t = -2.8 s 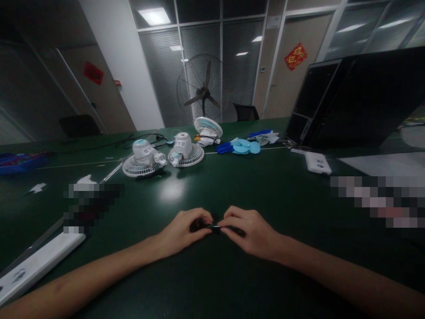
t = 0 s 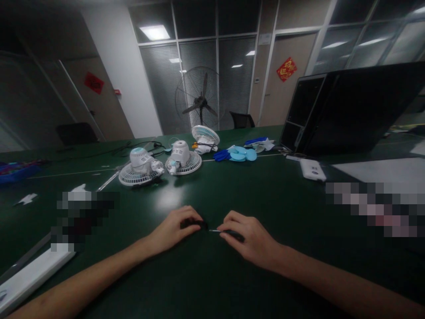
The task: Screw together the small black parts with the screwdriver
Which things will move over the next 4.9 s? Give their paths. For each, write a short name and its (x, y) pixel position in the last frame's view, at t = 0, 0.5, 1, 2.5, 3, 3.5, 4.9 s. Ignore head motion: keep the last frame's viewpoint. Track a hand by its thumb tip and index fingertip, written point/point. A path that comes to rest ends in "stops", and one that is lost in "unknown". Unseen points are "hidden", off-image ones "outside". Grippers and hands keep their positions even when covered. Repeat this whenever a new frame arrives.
small black part: (202, 225) (206, 235) (181, 201) (158, 184) hidden hidden hidden
small black part: hidden hidden hidden hidden hidden (161, 184) (206, 231)
left hand: (199, 227)/(204, 223) (210, 247)/(214, 236) (179, 203)/(183, 201) (159, 185)/(157, 181) (157, 190)/(160, 180) (162, 188)/(164, 181) (205, 235)/(211, 221)

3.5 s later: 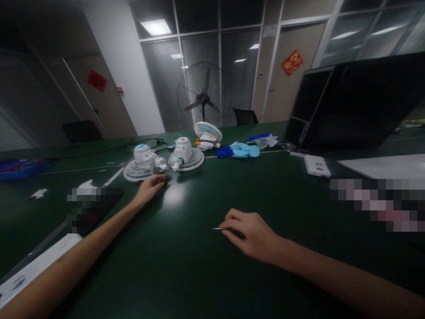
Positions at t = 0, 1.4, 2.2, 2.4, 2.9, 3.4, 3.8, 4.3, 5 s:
small screwdriver: (226, 229) (226, 227) (227, 226) (227, 226) (228, 228) (228, 228) (223, 237) (229, 229) (233, 215)
small black part: (165, 180) (209, 225) (210, 229) (210, 229) (210, 229) (212, 231) (209, 235) (211, 232) (212, 232)
small green circuit board: hidden hidden (206, 221) (207, 220) (209, 218) (209, 227) (209, 233) (212, 228) (213, 225)
left hand: (166, 184)/(167, 178) (208, 229)/(214, 216) (200, 219)/(211, 220) (199, 219)/(212, 219) (206, 221)/(208, 217) (208, 235)/(212, 228) (211, 240)/(217, 234) (208, 236)/(211, 232) (207, 237)/(215, 224)
right hand: (227, 234)/(219, 230) (226, 230)/(221, 228) (227, 229)/(221, 227) (228, 230)/(221, 228) (228, 231)/(221, 229) (227, 232)/(220, 229) (224, 243)/(214, 238) (232, 230)/(224, 231) (232, 216)/(226, 216)

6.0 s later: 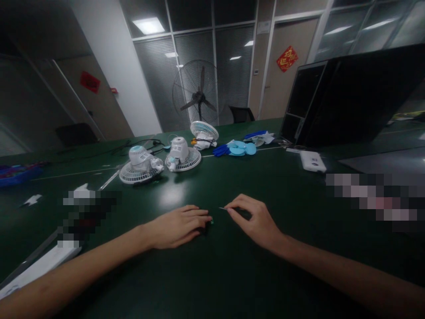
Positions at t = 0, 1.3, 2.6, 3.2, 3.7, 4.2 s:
small screwdriver: (232, 209) (230, 211) (229, 208) (229, 211) (234, 204) (241, 193)
small black part: (205, 229) (172, 200) hidden hidden hidden hidden
left hand: (196, 235)/(211, 230) (164, 201)/(174, 195) (193, 210)/(199, 202) (166, 201)/(174, 196) (148, 190)/(151, 187) (136, 194)/(143, 186)
right hand: (230, 210)/(225, 211) (228, 213)/(223, 214) (226, 211)/(222, 212) (226, 212)/(222, 215) (233, 207)/(227, 206) (240, 195)/(235, 194)

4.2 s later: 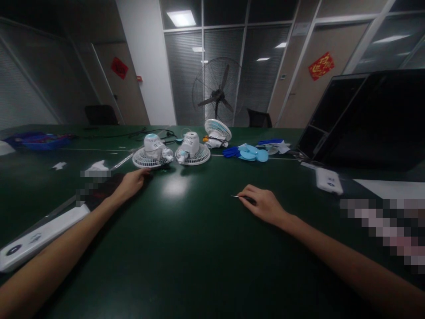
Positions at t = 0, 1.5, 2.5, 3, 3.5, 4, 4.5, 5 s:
small screwdriver: (244, 198) (242, 197) (243, 197) (242, 197) (227, 220) (222, 225) (220, 224) (219, 229)
small black part with green board: hidden hidden hidden (156, 176) (202, 219) (203, 224) stops
left hand: (144, 178)/(151, 172) (143, 172)/(145, 168) (154, 175)/(153, 174) (156, 179)/(155, 175) (203, 226)/(208, 212) (207, 233)/(212, 214) stops
right hand: (242, 199)/(238, 197) (242, 199)/(237, 196) (242, 199)/(237, 197) (242, 199)/(237, 197) (225, 224)/(219, 221) (220, 230)/(213, 226) (217, 229)/(209, 225) (217, 232)/(209, 228)

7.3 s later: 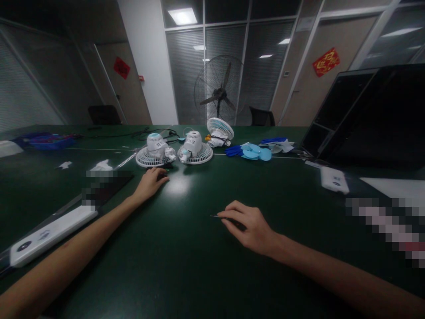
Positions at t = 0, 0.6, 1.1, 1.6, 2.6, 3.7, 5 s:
small screwdriver: (224, 217) (225, 218) (224, 218) (224, 219) (223, 218) (222, 230) (219, 225)
small black part: hidden hidden hidden hidden (173, 184) (205, 223) (205, 224)
left hand: (169, 179)/(166, 175) (160, 180)/(156, 181) (160, 174)/(158, 172) (165, 176)/(166, 175) (176, 186)/(178, 184) (212, 233)/(213, 227) (213, 235)/(215, 223)
right hand: (225, 222)/(217, 216) (226, 222)/(217, 217) (225, 223)/(217, 218) (225, 224)/(217, 218) (224, 224)/(216, 217) (221, 234)/(211, 228) (221, 229)/(212, 225)

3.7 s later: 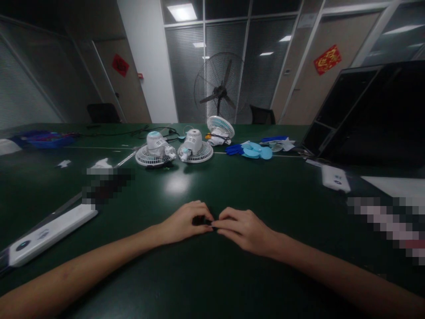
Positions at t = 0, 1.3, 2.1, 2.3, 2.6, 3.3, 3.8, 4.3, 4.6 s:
small screwdriver: (223, 229) (220, 224) (224, 220) stops
small black part: (207, 222) (206, 223) (163, 176) (161, 177) (160, 176) (160, 176) hidden hidden hidden
left hand: (213, 232)/(214, 226) (214, 235)/(216, 222) (167, 178)/(168, 173) (163, 177)/(161, 170) (158, 180)/(156, 179) (151, 182)/(155, 181) (159, 172)/(161, 168) (160, 171)/(162, 168) (161, 173)/(163, 171)
right hand: (222, 234)/(212, 227) (222, 228)/(213, 224) (224, 225)/(216, 220) stops

